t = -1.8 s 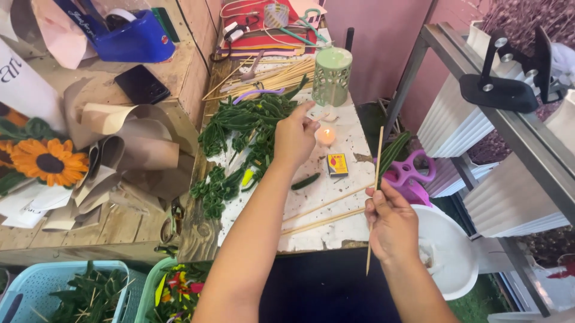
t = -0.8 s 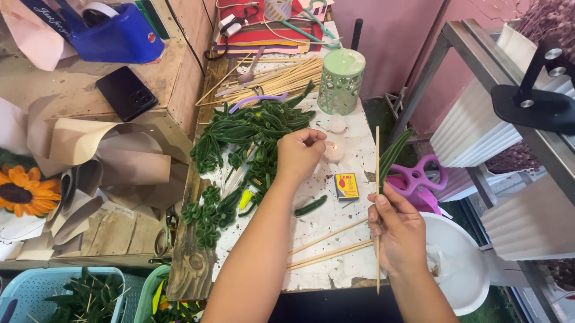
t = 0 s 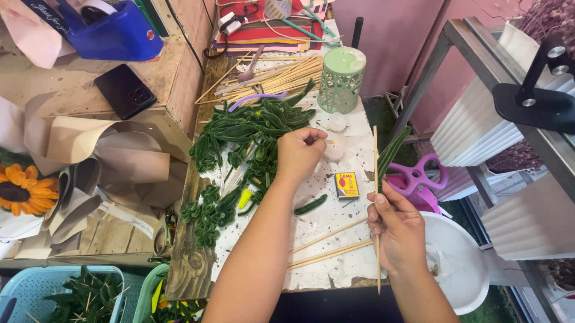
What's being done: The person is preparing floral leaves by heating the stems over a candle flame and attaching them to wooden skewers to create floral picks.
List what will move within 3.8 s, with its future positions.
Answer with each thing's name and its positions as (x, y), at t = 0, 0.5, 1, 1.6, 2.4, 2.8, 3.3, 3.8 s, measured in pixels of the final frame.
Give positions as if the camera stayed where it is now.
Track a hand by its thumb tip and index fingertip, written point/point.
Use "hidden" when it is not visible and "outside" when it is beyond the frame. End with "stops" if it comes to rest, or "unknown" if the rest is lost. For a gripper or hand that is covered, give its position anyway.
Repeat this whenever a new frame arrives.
translucent glue stick: (327, 140) (327, 140) (327, 140) (327, 139) (369, 178) (371, 179) (367, 186) (372, 188)
left hand: (321, 143)/(327, 140) (320, 143)/(327, 140) (320, 143)/(327, 140) (320, 143)/(327, 140) (360, 177)/(370, 179) (362, 183)/(374, 183) (362, 192)/(375, 192) (369, 189)/(379, 191)

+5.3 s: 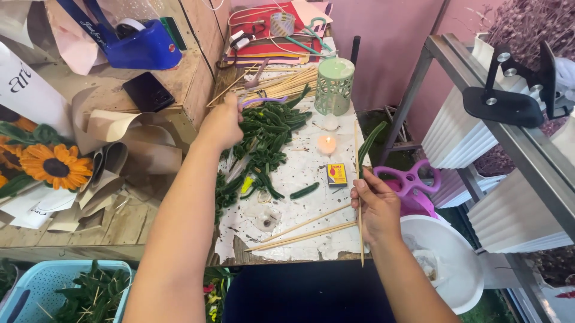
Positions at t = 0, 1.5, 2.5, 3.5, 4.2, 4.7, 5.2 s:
wooden skewer: (359, 195) (375, 181) (367, 193) (356, 210) (365, 231) (361, 229) (347, 226)
green pipe-cleaner leaf: (368, 144) (388, 118) (365, 130) (339, 132) (317, 141) (283, 160) (280, 163)
green pipe-cleaner leaf: hidden (287, 141) (335, 230) (343, 200) hidden hidden hidden
translucent glue stick: (252, 83) (256, 81) (348, 220) (353, 189) (361, 216) (356, 215) (348, 217)
left hand: (234, 132)/(237, 113) (277, 134)/(275, 125) (291, 219)/(314, 213) (306, 185)/(317, 180) (330, 189)/(338, 202) (320, 204)/(330, 205) (325, 205)/(329, 209)
right hand: (358, 182)/(361, 169) (377, 180)/(377, 161) (371, 204)/(371, 181) (339, 214)/(355, 191) (342, 215)/(341, 206) (334, 216)/(341, 214) (340, 217)/(347, 218)

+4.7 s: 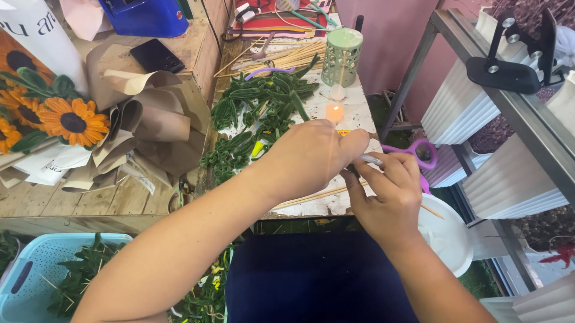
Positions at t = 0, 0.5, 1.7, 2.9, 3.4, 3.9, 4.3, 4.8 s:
wooden skewer: (374, 174) (360, 174) (367, 183) (359, 206) (340, 219) (321, 196) (322, 192) (325, 196)
green pipe-cleaner leaf: (301, 109) (297, 115) (305, 124) (328, 159) (296, 192) (292, 161) (298, 154) (306, 154)
green pipe-cleaner leaf: hidden hidden hidden (323, 216) (302, 242) (276, 193) (286, 191) (296, 186)
translucent glue stick: (370, 160) (362, 163) (363, 168) (289, 173) (269, 215) (264, 195) (260, 183) (268, 178)
left hand: (336, 151)/(346, 151) (339, 154)/(344, 156) (339, 162)/(345, 166) (346, 210)/(305, 188) (318, 219)/(298, 217) (325, 196)/(314, 179) (320, 196)/(282, 193) (320, 193)/(289, 188)
right hand: (348, 165)/(355, 161) (352, 168)/(359, 167) (348, 174)/(352, 177) (351, 210)/(351, 205) (341, 215)/(346, 219) (327, 196)/(329, 211) (322, 193)/(329, 208) (323, 200)/(324, 199)

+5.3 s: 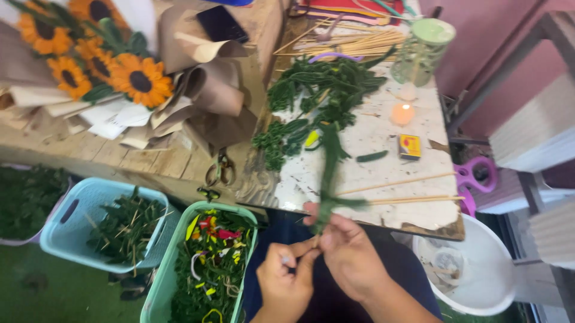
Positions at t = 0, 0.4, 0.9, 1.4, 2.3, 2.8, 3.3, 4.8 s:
wooden skewer: (317, 239) (202, 265) (107, 254) hidden hidden hidden hidden hidden
wooden skewer: (382, 186) (382, 186) (382, 186) (382, 186) (413, 178) (450, 172) (442, 178) (432, 175)
green pipe-cleaner leaf: (331, 166) (198, 209) (91, 221) hidden hidden hidden hidden hidden
green pipe-cleaner leaf: (347, 204) (211, 224) (92, 234) hidden hidden hidden hidden hidden
translucent glue stick: (286, 260) (162, 304) (71, 277) (164, 206) hidden hidden (398, 94) (400, 102)
left hand: (314, 249)/(293, 264) (202, 285)/(178, 301) (107, 257)/(88, 270) (185, 195)/(171, 206) (384, 185)/(385, 179) (430, 185)/(426, 172) (394, 103)/(393, 82) (395, 102)/(402, 99)
right hand: (321, 238)/(316, 217) (268, 299)/(270, 294) (346, 285)/(342, 287) (432, 234)/(434, 234) (473, 168)/(455, 173) (448, 163)/(425, 175) (453, 161)/(451, 145) (436, 160)/(437, 143)

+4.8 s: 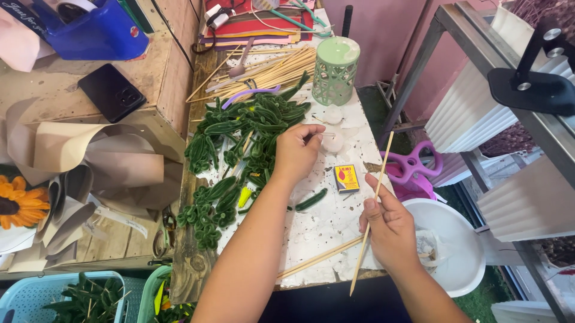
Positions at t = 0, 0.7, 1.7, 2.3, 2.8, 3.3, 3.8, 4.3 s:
wooden skewer: (371, 214) (371, 215) (371, 215) (394, 236) (393, 233) (388, 220) (382, 221) (369, 222)
translucent glue stick: (323, 135) (322, 121) (315, 130) hidden hidden hidden (306, 119) (327, 135)
small lit candle: (332, 141) (332, 141) (333, 143) (450, 162) (473, 159) (332, 146) stops
left hand: (318, 136)/(325, 130) (310, 132)/(313, 120) (338, 158)/(319, 137) (453, 180)/(454, 142) (482, 182)/(467, 139) (332, 159)/(315, 134) (298, 132)/(308, 131) (321, 141)/(323, 133)
right hand: (369, 199)/(368, 175) (367, 199)/(366, 175) (369, 200)/(366, 177) (393, 247)/(383, 218) (392, 241)/(384, 212) (391, 211)/(385, 187) (385, 209)/(381, 184) (365, 206)/(363, 182)

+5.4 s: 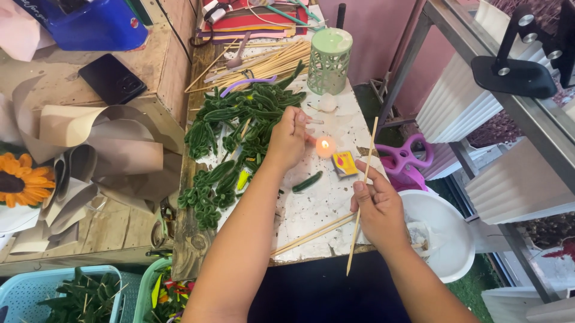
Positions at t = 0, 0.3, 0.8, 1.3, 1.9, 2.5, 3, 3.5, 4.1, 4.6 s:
wooden skewer: (362, 196) (363, 197) (362, 197) (363, 197) (362, 196) (364, 196) (365, 196) (404, 177) (366, 170) (363, 172)
translucent glue stick: (313, 121) (303, 135) (318, 142) (317, 140) (317, 140) (317, 139) (318, 141) (317, 140) (320, 141) (320, 143)
left hand: (301, 115)/(309, 122) (302, 122)/(306, 122) (312, 143)/(317, 138) stops
right hand: (359, 181)/(355, 162) (360, 182)/(358, 163) (360, 182)/(358, 161) (359, 182)/(359, 160) (359, 183)/(358, 161) (363, 181)/(367, 156) (363, 181)/(376, 154) (412, 154)/(409, 141) (365, 156)/(362, 140) (361, 157)/(359, 150)

